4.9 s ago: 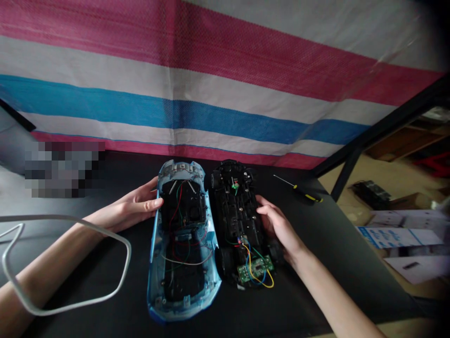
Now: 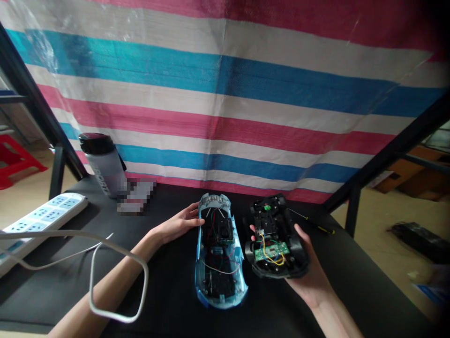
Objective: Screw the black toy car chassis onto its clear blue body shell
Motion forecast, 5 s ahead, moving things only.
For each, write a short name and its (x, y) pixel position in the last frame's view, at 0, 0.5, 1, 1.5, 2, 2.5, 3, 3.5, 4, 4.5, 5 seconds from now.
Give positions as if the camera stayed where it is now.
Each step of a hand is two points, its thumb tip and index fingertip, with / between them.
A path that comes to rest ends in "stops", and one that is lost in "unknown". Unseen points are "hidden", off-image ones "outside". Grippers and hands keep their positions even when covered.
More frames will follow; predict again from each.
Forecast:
black toy car chassis: (274, 238) (231, 232) (218, 242) stops
clear blue car body shell: (219, 250) (214, 254) (203, 258) (200, 261) (201, 246) stops
right hand: (295, 227)/(264, 226) (231, 212)/(238, 191) (207, 236)/(213, 208) (203, 241)/(212, 213) (234, 218)/(236, 220) (246, 245)/(246, 243) (242, 246)/(243, 245) (242, 231)/(243, 232) (238, 234)/(238, 235) (241, 228)/(239, 228) (237, 231)/(236, 229)

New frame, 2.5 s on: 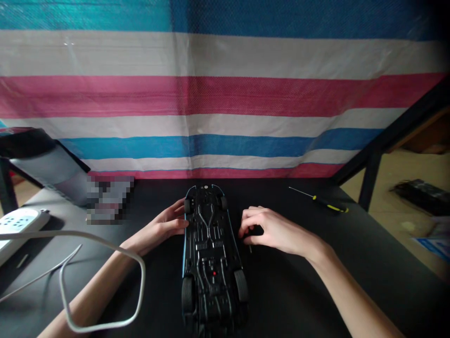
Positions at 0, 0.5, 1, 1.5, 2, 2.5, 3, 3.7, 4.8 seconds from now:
small black screwdriver: (249, 242) (249, 242) (249, 242) (249, 242) (249, 242) (249, 242) (249, 242) (244, 212) (239, 223)
right hand: (243, 245)/(242, 243) (239, 244)/(240, 243) (235, 234)/(237, 233) (231, 238)/(232, 237) (233, 230)/(232, 228) (229, 235)/(228, 229) (231, 235)/(228, 228) (243, 207)/(241, 196) (244, 225)/(246, 212)

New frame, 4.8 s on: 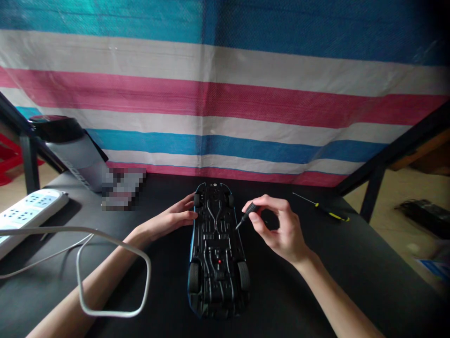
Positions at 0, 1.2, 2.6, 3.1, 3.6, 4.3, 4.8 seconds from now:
small black screwdriver: (247, 214) (255, 217) (252, 218) (253, 218) (253, 215) (254, 214) (256, 218)
right hand: (250, 217)/(253, 205) (262, 218)/(248, 204) (254, 216)/(245, 207) (251, 219)/(246, 209) (249, 215)/(249, 203) (249, 214)/(247, 205) (250, 214)/(247, 212)

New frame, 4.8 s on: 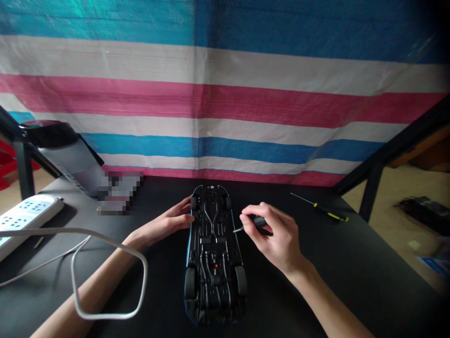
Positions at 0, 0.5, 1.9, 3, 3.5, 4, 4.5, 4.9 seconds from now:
small black screwdriver: (253, 223) (251, 222) (248, 224) (273, 212) (281, 225) (276, 224) (272, 224) (272, 224)
right hand: (247, 219)/(245, 217) (247, 224)/(241, 211) (250, 225)/(239, 217) (278, 193)/(270, 206) (269, 228)/(269, 225) stops

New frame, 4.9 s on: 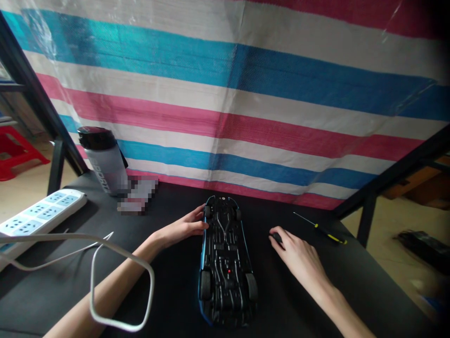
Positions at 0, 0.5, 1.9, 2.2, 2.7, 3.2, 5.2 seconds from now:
small black screwdriver: (278, 238) (278, 240) (213, 236) (213, 235) (225, 216) (223, 215) (218, 226)
left hand: (208, 227)/(214, 205) (208, 227)/(214, 206) (206, 236)/(216, 207) (207, 242)/(216, 205) (209, 240)/(216, 204) (207, 231)/(214, 206) (208, 232)/(214, 210)
right hand: (274, 240)/(272, 238) (275, 241)/(274, 239) (212, 241)/(209, 239) (211, 241)/(210, 240) (224, 219)/(220, 220) (215, 218)/(214, 222) (210, 227)/(202, 223)

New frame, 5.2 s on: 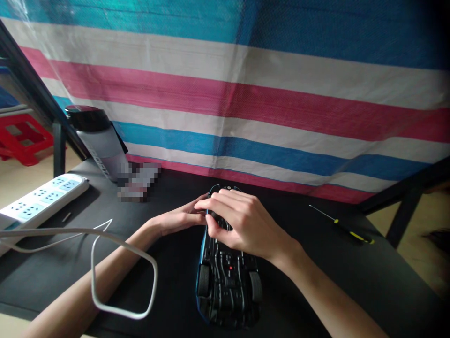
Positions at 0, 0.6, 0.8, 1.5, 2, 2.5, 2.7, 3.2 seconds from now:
right hand: (208, 220)/(199, 215) (210, 216)/(200, 209) (208, 215)/(202, 201) (208, 220)/(200, 211) (206, 220)/(203, 218) (209, 219)/(203, 217) (205, 218)/(203, 215) (205, 217)/(203, 207)

